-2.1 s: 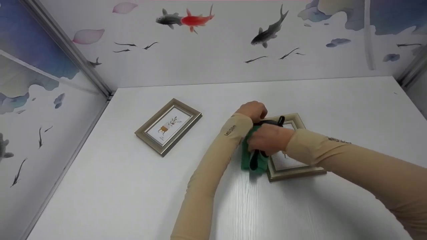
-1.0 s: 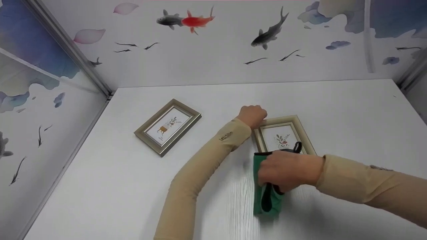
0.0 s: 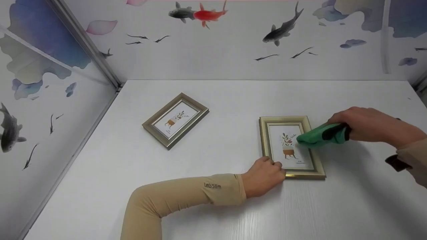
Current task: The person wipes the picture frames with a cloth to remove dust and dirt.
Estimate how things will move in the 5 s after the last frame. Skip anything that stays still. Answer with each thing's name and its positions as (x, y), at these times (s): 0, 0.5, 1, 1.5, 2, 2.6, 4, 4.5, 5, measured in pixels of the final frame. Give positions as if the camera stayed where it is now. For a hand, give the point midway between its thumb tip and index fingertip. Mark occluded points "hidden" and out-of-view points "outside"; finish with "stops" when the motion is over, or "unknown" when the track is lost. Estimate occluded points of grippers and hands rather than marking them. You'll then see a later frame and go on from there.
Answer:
green cloth with black trim: (324, 135) (282, 117) (256, 131) (255, 128) (254, 131) (266, 128) (267, 135) (274, 144) (326, 131)
gold picture frame: (290, 147) (286, 159) (286, 159) (286, 159) (286, 159) (286, 159) (286, 158) (287, 158) (293, 127)
left hand: (278, 174) (269, 184) (271, 186) (271, 185) (272, 186) (271, 185) (273, 186) (272, 183) (284, 150)
right hand: (336, 134) (292, 122) (265, 134) (266, 135) (266, 136) (272, 137) (277, 145) (286, 153) (347, 131)

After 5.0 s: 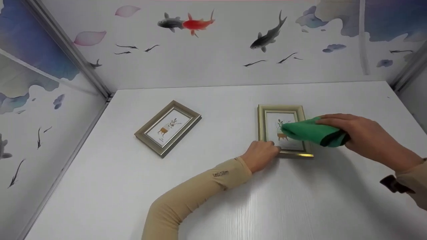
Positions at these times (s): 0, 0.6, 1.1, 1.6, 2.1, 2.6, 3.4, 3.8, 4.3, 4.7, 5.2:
green cloth with black trim: (315, 131) (331, 137) (333, 140) (320, 140) (311, 141) (316, 142) (335, 131) (335, 130) (316, 130) (276, 137) (247, 142)
gold picture frame: (284, 129) (305, 105) stops
gray-brown picture frame: (168, 128) (168, 128) (168, 128) (168, 128) (168, 128) (182, 133) (220, 149) (245, 160) (275, 179) (281, 180) (281, 181)
left hand: (276, 152) (294, 132) (284, 126) (191, 132) (148, 143) (167, 154) (215, 177) (238, 192) (263, 210) (263, 205) (259, 202)
right hand: (334, 131) (352, 138) (354, 140) (339, 141) (329, 143) (334, 142) (353, 132) (352, 130) (329, 130) (286, 140) (249, 150)

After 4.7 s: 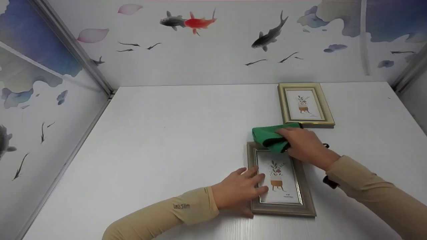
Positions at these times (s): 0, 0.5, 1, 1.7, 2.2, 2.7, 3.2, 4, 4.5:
green cloth with black trim: (276, 136) (246, 140) (254, 142) (276, 139) (251, 142) (275, 142) (289, 140) (258, 148) (290, 145)
right hand: (285, 139) (248, 148) (261, 146) (277, 147) (255, 148) (280, 147) (292, 147) (267, 160) (295, 159)

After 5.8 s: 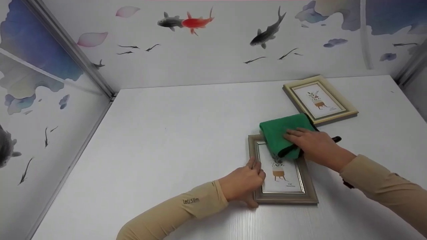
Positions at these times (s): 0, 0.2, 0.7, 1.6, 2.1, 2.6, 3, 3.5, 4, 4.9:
green cloth with black trim: (286, 135) (285, 131) (285, 126) (291, 136) (284, 120) (300, 160) (294, 146) (278, 118) (278, 131) (282, 149)
gray-brown picture frame: (280, 169) (277, 167) (270, 159) (269, 156) stops
left hand: (262, 189) (259, 187) (254, 179) (253, 178) (253, 178) (253, 176) (253, 179) stops
right hand: (294, 143) (294, 139) (294, 137) (296, 144) (292, 131) (307, 173) (300, 155) (286, 126) (287, 143) (293, 158)

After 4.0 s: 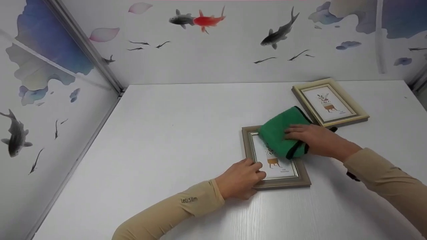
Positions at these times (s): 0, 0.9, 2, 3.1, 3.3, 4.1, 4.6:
green cloth with black trim: (286, 133) (289, 151) (300, 168) (287, 129) (284, 131) (260, 139) (286, 141)
right hand: (294, 145) (300, 161) (311, 177) (287, 143) (278, 142) (268, 151) (287, 156)

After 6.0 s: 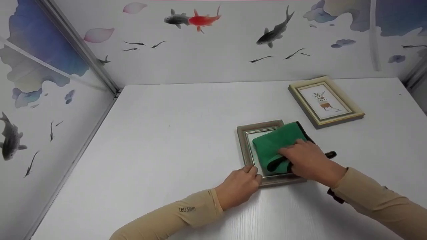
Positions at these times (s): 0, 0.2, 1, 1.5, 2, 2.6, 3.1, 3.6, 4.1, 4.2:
green cloth with black trim: (282, 148) (285, 152) (277, 150) (260, 162) (290, 160) (270, 167) (266, 176) (299, 159) (319, 164) (315, 167)
gray-brown picture frame: (270, 153) (270, 153) (271, 154) (270, 154) (270, 154) (270, 154) (271, 153) (272, 149) (269, 142) (269, 142)
left hand: (257, 178) (259, 180) (249, 127) (250, 128) (249, 128) (250, 128) (249, 129) (247, 127) (244, 123) (244, 123)
right hand: (289, 161) (289, 165) (275, 163) (266, 174) (291, 176) (272, 180) (277, 186) (308, 173) (314, 176) (307, 178)

